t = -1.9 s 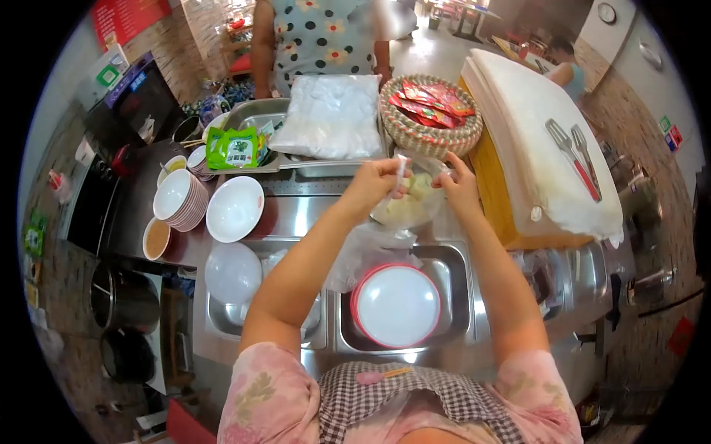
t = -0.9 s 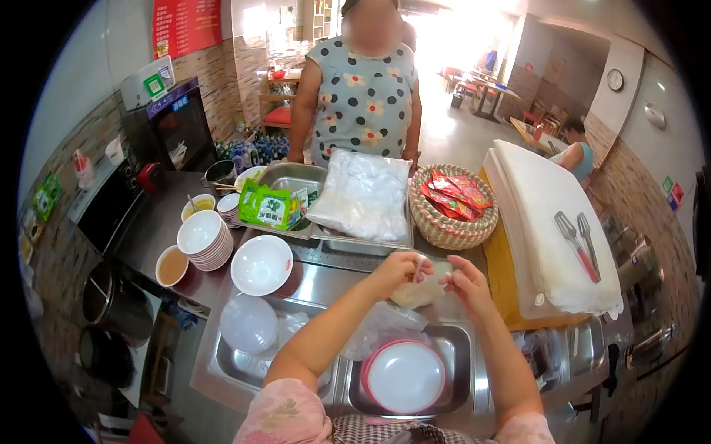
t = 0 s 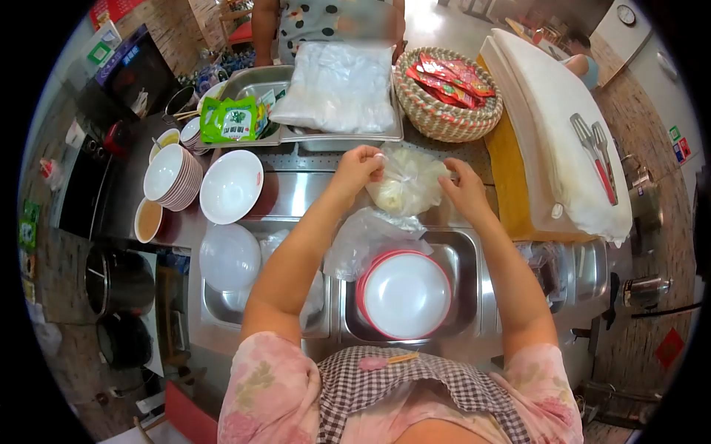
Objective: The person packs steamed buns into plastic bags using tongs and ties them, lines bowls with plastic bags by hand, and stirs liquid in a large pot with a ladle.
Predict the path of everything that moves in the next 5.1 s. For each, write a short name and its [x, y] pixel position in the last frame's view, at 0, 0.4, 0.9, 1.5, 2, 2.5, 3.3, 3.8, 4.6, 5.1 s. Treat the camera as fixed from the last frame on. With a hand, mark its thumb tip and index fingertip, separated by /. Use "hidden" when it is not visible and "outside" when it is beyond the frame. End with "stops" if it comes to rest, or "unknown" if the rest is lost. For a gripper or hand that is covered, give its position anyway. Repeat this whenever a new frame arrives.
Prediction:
clear plastic bag of steamed buns: [407, 181] [398, 182] [398, 176] [403, 169] [420, 182] [431, 186] [425, 188] [416, 189] [426, 194] [424, 195]
metal tongs with red handles: [598, 157] [598, 157] [598, 157] [598, 157] [598, 157] [598, 157] [595, 152] [545, 135] [494, 219] [444, 196]
left hand: [381, 158]/[383, 157] [373, 167]/[370, 157] [410, 174]/[405, 172] [414, 175]/[412, 173] [389, 146]/[396, 155] [408, 175]/[406, 169] [389, 176]/[389, 152] [381, 177]/[381, 152] [394, 184]/[394, 154] [394, 187]/[393, 159]
right hand: [443, 178]/[446, 164] [420, 187]/[414, 172] [417, 174]/[419, 171] [427, 195]/[426, 191] [453, 176]/[448, 161] [466, 173]/[468, 172] [598, 179]/[616, 172] [554, 165]/[551, 149] [516, 253]/[520, 211] [465, 217]/[460, 192]

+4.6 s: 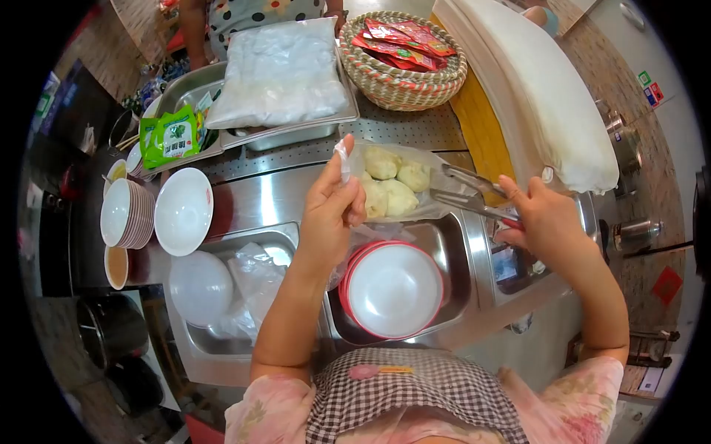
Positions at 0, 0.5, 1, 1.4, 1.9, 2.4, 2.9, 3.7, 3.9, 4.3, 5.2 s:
metal tongs with red handles: [480, 196] [417, 176] [418, 163] [431, 165] [433, 171] [420, 194] [406, 207] [436, 186] [423, 194] [408, 188] [459, 157]
left hand: [356, 179]/[350, 141] [357, 183]/[350, 146] [361, 183]/[357, 147] [353, 189]/[344, 151] [365, 201]/[356, 159] [364, 185]/[352, 145] [371, 181]/[358, 137] [356, 191]/[342, 149] [356, 195]/[340, 154] [363, 199]/[349, 154] [374, 204]/[367, 156]
right hand: [511, 233]/[510, 185] [445, 196]/[435, 169] [444, 180]/[433, 152] [448, 184]/[444, 158] [447, 191]/[448, 163] [439, 219]/[437, 182] [429, 236]/[424, 202] [455, 216]/[457, 186] [447, 223]/[448, 194] [429, 220]/[428, 188] [452, 177]/[468, 167]

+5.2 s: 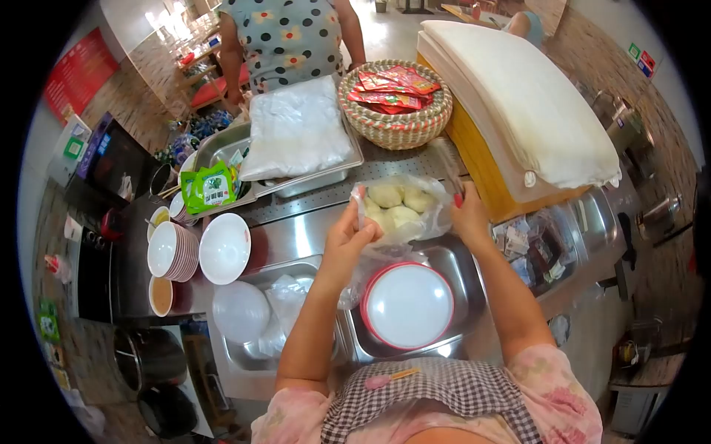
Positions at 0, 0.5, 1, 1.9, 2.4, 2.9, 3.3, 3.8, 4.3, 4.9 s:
clear plastic bag of steamed buns: [400, 209] [397, 210] [372, 199] [375, 195] [385, 216] [385, 216] [385, 216] [385, 216] [391, 213] [383, 228]
metal tongs with red handles: [452, 181] [429, 195] [403, 177] [398, 199] [517, 88] [544, 124] stops
translucent plastic carrier bag: [372, 263] [372, 263] [372, 263] [372, 263] [372, 263] [309, 266] [315, 262] [324, 268] [300, 229] [320, 202]
left hand: [370, 227]/[363, 191] [375, 216]/[373, 185] [413, 227]/[409, 205] [389, 224]/[395, 207] [347, 230]/[327, 205] [276, 256]/[281, 249] [277, 256]/[296, 250] [304, 251]/[286, 228] [257, 228]/[261, 204] [310, 232]/[316, 210]
right hand: [447, 199]/[461, 188] [429, 219]/[444, 209] [400, 212]/[398, 187] [398, 225]/[390, 200] [505, 113]/[522, 103] [418, 212]/[426, 208] [343, 259]/[340, 237] [351, 274]/[334, 270] [397, 223]/[397, 217] [383, 197]/[372, 191]

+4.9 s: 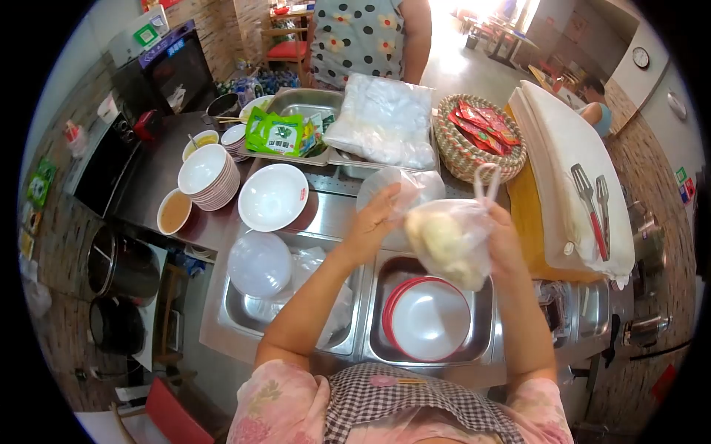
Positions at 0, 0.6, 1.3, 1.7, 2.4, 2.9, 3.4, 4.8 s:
clear plastic bag of steamed buns: [448, 241] [417, 241] [413, 223] [442, 202] [442, 211] [434, 216] stops
translucent plastic carrier bag: [400, 194] [377, 210] [396, 223] [430, 202] [436, 210] stops
left hand: [396, 216]/[407, 199] [360, 236]/[359, 223] [405, 284]/[415, 264] [377, 204]/[379, 183] [312, 388]/[307, 371] [224, 399]/[224, 390] [218, 390]/[220, 382] [252, 420]/[255, 413]
right hand: [473, 213]/[466, 204] [422, 211]/[415, 206] [422, 187]/[417, 184] [469, 172]/[464, 171] [407, 255]/[401, 273] [350, 348]/[351, 364] [404, 389]/[401, 386] [409, 391]/[413, 394]

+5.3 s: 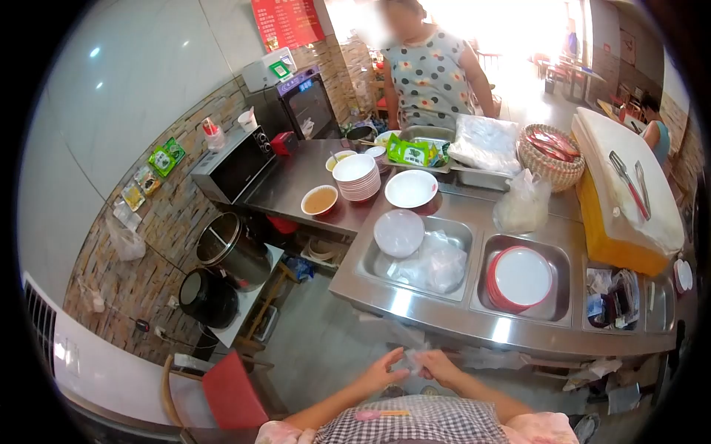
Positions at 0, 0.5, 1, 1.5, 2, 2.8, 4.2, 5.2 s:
small clear plastic bag: [413, 361] [396, 364] [368, 329] [327, 342] [259, 298] [268, 215] [251, 193] [244, 191]
white bowl with red outside: [354, 168] [354, 168] [354, 168] [354, 168] [354, 168] [354, 168] [357, 169] [268, 178]
left hand: [404, 367]/[403, 353] [399, 359]/[400, 352] [356, 322]/[363, 321] [319, 331]/[329, 334] [249, 290]/[257, 288] [270, 219]/[270, 220] [243, 188]/[246, 187] [236, 192]/[240, 188]
right hand: [417, 355]/[413, 367] [410, 340]/[399, 345] [424, 310]/[418, 298] [341, 320]/[343, 323] [265, 286]/[267, 293] [267, 222]/[269, 223] [369, 172]/[374, 173] [257, 184]/[264, 182]

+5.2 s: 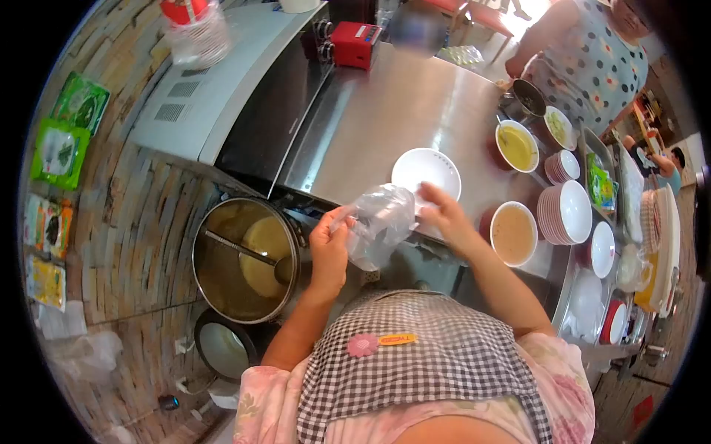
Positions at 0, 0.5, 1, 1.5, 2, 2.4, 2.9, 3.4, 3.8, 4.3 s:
small clear plastic bag: [378, 224] [427, 182] [423, 193] [425, 197] [420, 193] [421, 192] [422, 179] [396, 149] [384, 144] [383, 142]
white bowl with red outside: [425, 176] [425, 184] [422, 200] [425, 200] [419, 195] [418, 193] [419, 180] [394, 152] [381, 145] [380, 142]
white bowl with red outside: [574, 211] [574, 211] [574, 211] [574, 211] [574, 211] [574, 211] [574, 209] [575, 199] [417, 191] [413, 177]
left hand: [346, 222]/[353, 209] [388, 170]/[388, 162] [390, 176]/[390, 181] [402, 208]/[410, 187] [396, 188]/[403, 187] [397, 208]/[400, 197] [400, 198]/[401, 182] [384, 173]/[375, 162] [362, 157]/[365, 156] [344, 206]/[345, 208]
right hand: [422, 209]/[422, 190] [463, 173]/[467, 174] [448, 175]/[448, 183] [455, 185]/[446, 188] [455, 189]/[447, 182] [416, 179]/[414, 179] [584, 210]/[598, 214] [600, 213]/[600, 216] [466, 205]/[469, 202] [554, 326]/[551, 322]

